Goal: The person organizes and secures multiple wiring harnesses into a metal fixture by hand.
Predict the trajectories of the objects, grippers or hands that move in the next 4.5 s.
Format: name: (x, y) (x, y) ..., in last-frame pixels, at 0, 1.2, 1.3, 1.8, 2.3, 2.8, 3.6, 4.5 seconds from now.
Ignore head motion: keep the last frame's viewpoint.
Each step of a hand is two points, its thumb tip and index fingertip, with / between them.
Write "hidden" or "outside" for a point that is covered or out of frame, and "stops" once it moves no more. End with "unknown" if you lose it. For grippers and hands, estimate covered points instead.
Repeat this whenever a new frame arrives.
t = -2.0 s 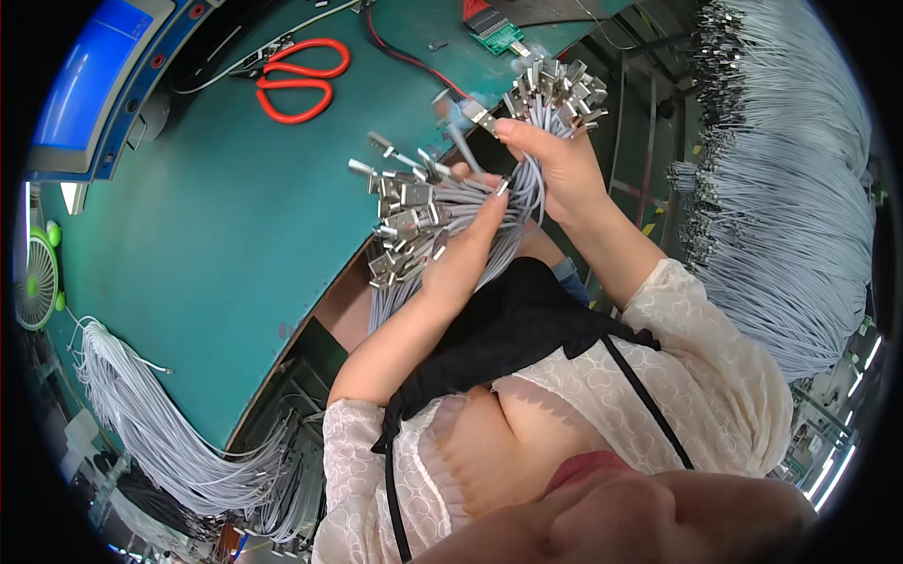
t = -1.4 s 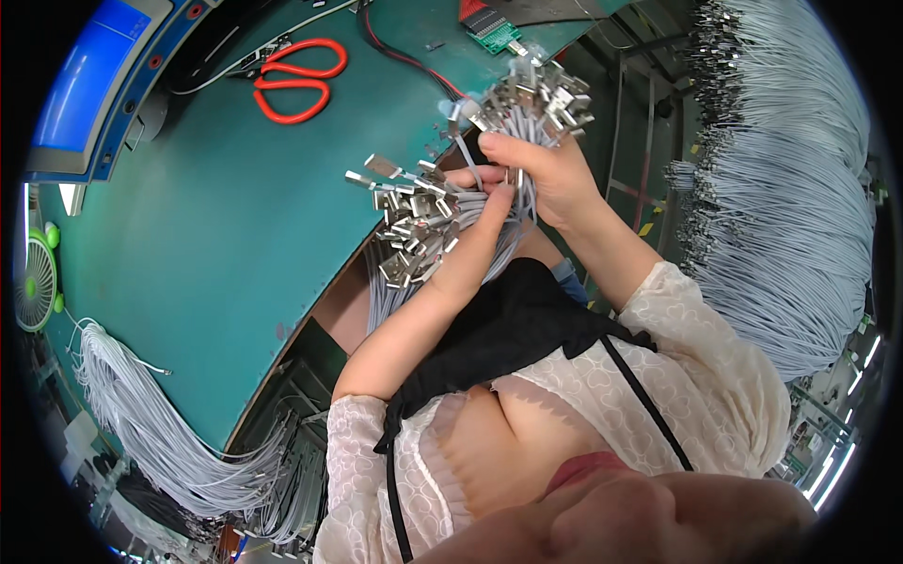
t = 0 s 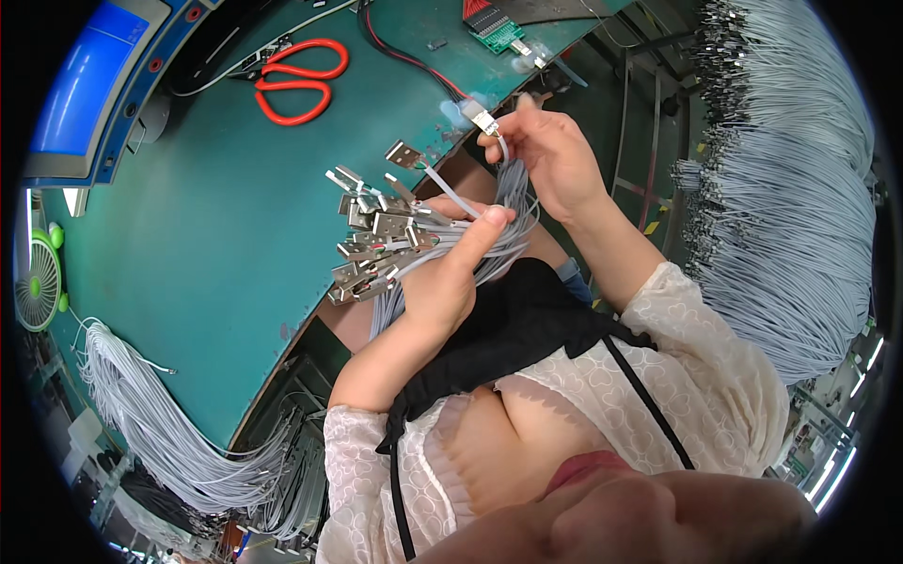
left hand: (497, 214)/(485, 210) (509, 210)/(489, 189) (504, 215)/(487, 197) (500, 198)/(484, 185) (514, 222)/(500, 208) (501, 201)/(480, 205) (512, 207)/(493, 203) (500, 204)/(483, 201)
right hand: (511, 110)/(491, 134) (495, 129)/(492, 153) (496, 129)/(495, 152) (500, 119)/(499, 138) (467, 156)/(468, 176) (508, 129)/(506, 146) (492, 144)/(492, 169) (494, 138)/(501, 163)

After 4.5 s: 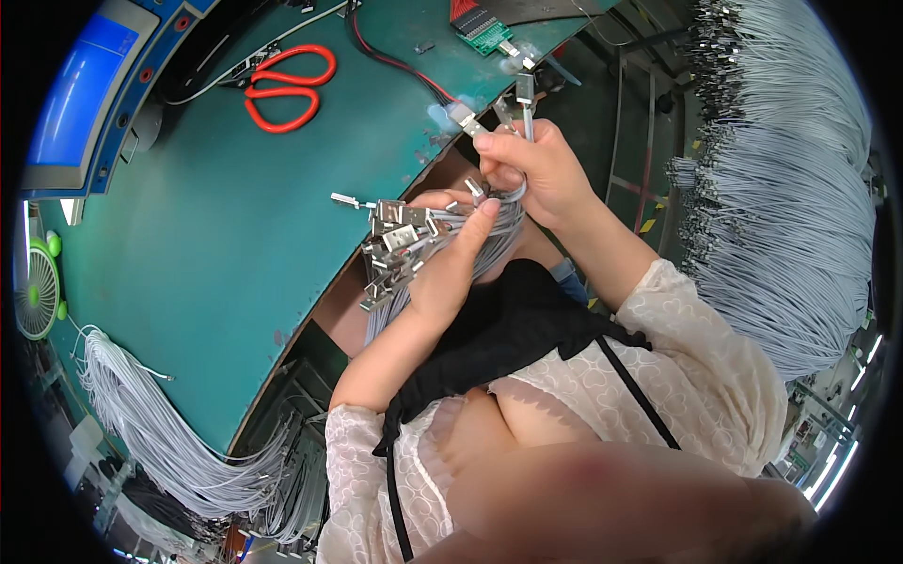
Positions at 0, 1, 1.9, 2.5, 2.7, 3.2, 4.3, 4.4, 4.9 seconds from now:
bundle of grey USB cables with metal plugs: (463, 226) (491, 228) (463, 219) (500, 228) (502, 227) (507, 235) (508, 231) (508, 232) (482, 246)
left hand: (492, 207)/(475, 204) (478, 199)/(454, 207) (498, 195)/(479, 190) (497, 198)/(485, 192) (485, 196)/(470, 202) (493, 219)/(474, 216) (499, 214)/(473, 208) (498, 210)/(467, 207) (520, 241)/(500, 234)
right hand: (485, 141)/(493, 166) (466, 145)/(470, 165) (470, 148)/(470, 172) (485, 131)/(487, 150) (484, 123)/(488, 144) (489, 145)/(493, 167) (490, 129)/(498, 156) (484, 126)/(490, 153) (485, 150)/(491, 164)

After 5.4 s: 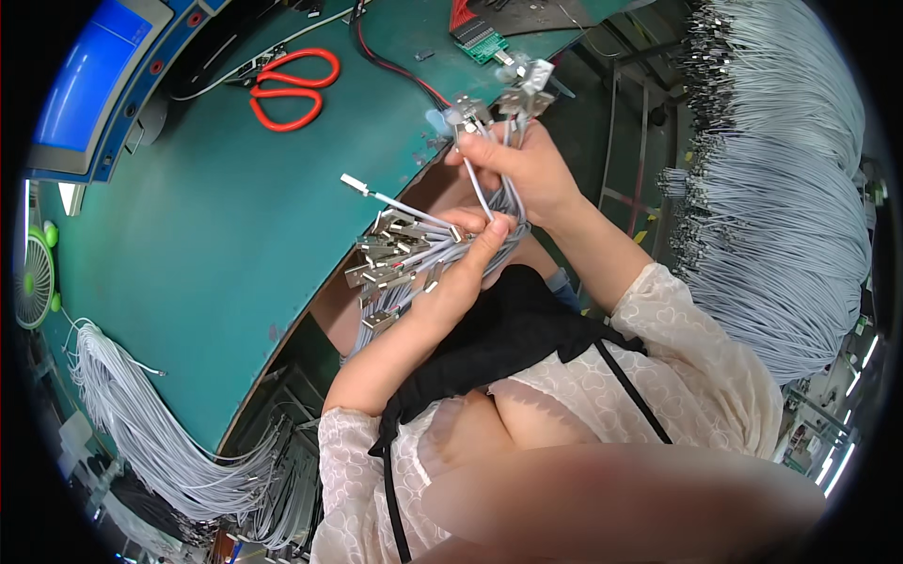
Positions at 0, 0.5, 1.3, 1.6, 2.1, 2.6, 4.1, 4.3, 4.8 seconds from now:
bundle of grey USB cables with metal plugs: (501, 243) (476, 226) (500, 220) (498, 222) (500, 219) (474, 229) (500, 233) (480, 207) (475, 202)
left hand: (502, 226)/(485, 217) (501, 220)/(471, 210) (480, 191)/(448, 189) (485, 186)/(457, 184) (482, 203)/(475, 198) (495, 214)/(491, 211) (501, 215)/(489, 210) (508, 206)/(495, 202) (503, 200)/(496, 210)
right hand: (469, 130)/(471, 150) (486, 136)/(485, 140) (479, 136)/(485, 138) (470, 127)/(475, 129) (484, 136)/(489, 140) (479, 150)/(483, 162) (468, 132)/(474, 135) (469, 145)/(472, 137) (484, 124)/(485, 126)

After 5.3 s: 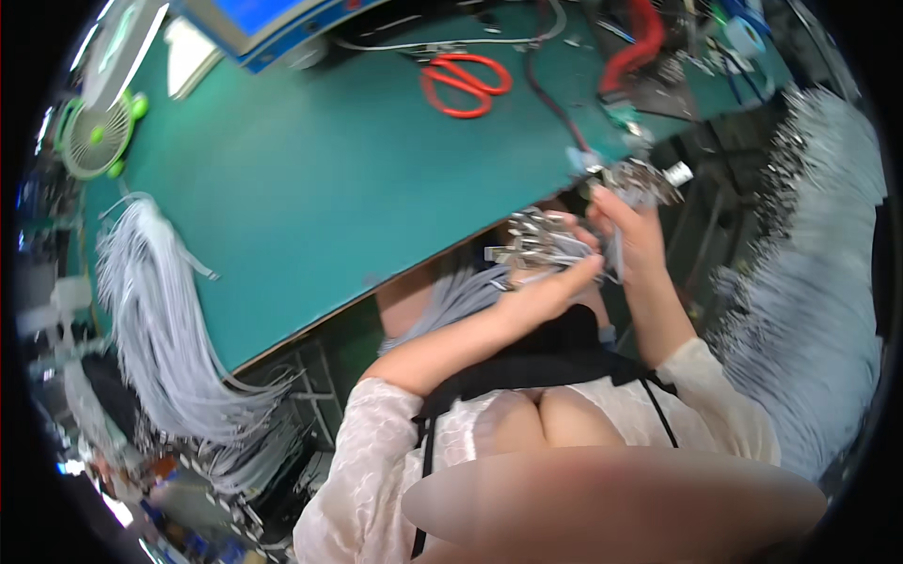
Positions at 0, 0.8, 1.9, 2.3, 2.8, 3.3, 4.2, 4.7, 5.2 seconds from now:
bundle of grey USB cables with metal plugs: (576, 254) (593, 264) stops
left hand: (595, 258)/(582, 245) (606, 288)/(590, 280) (599, 244)/(587, 239) (596, 229)/(586, 230) (601, 235)/(585, 235) (597, 247)/(574, 243) (596, 239)/(572, 236) (595, 242)/(582, 238) (596, 243)/(584, 230)

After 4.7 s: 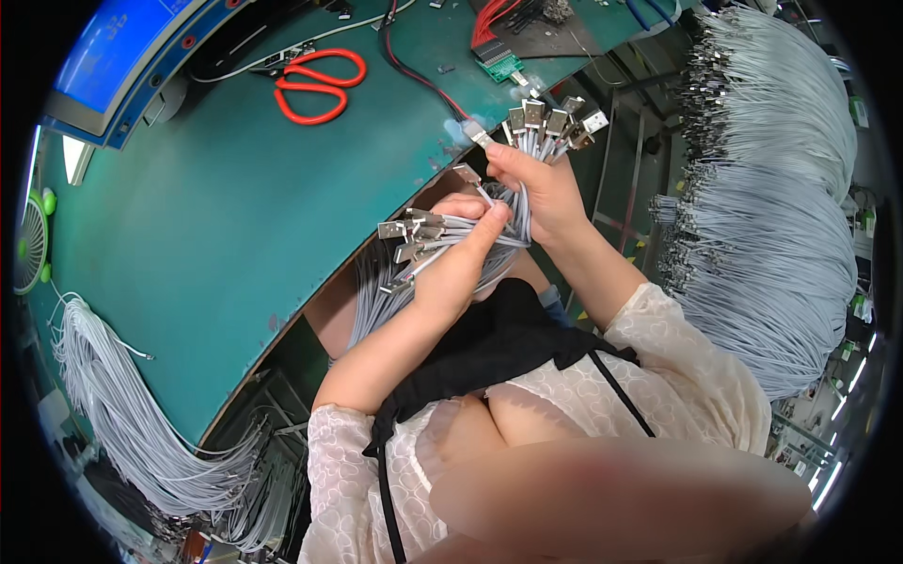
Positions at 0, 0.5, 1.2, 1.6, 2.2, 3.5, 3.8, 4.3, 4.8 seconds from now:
bundle of grey USB cables with metal plugs: (509, 237) (510, 237) (508, 233) (506, 234) (511, 231) (505, 232) (508, 210) (510, 226) (505, 228)
left hand: (499, 212)/(484, 211) (500, 212)/(484, 201) (495, 198)/(485, 184) (499, 213)/(488, 198) (496, 219)/(481, 206) (497, 198)/(476, 201) (510, 197)/(485, 188) (498, 207)/(486, 199) (492, 217)/(467, 228)
right hand: (496, 153)/(498, 146) (492, 157)/(494, 153) (486, 163)/(483, 160) (495, 151)/(496, 148) (500, 153)/(501, 149) (504, 144)/(511, 139) (497, 154)/(494, 129) (507, 144)/(516, 154) (496, 138)/(496, 136)

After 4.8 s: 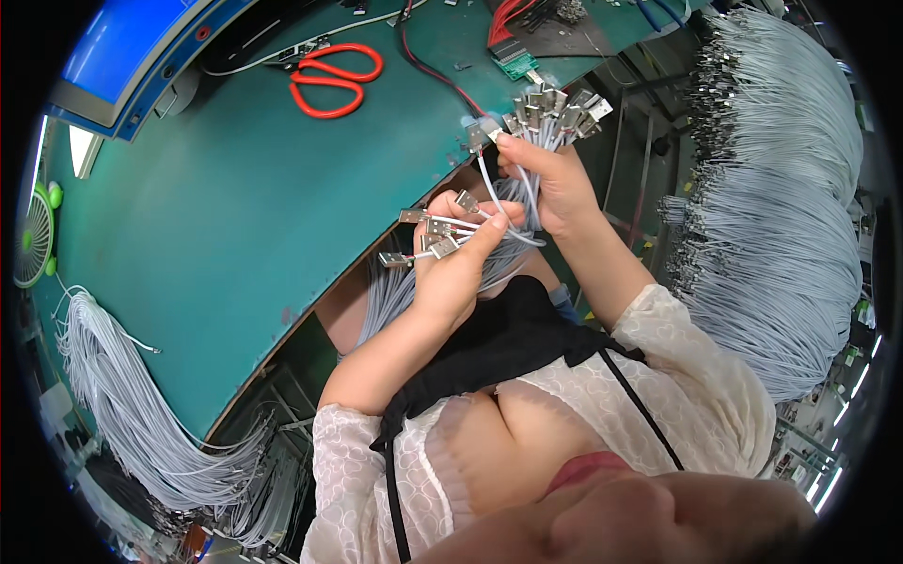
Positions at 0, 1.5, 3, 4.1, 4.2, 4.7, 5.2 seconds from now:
left hand: (504, 215)/(478, 225) (513, 209)/(512, 203) (501, 199)/(485, 198) (512, 207)/(477, 227) (514, 208)/(480, 224) (501, 219)/(479, 239) (494, 234)/(482, 239)
right hand: (507, 136)/(507, 134) (507, 143)/(506, 137) (511, 145)/(520, 143) (510, 146)/(517, 140) (506, 144)/(512, 138) (508, 150)/(511, 141) (502, 164)/(509, 149)

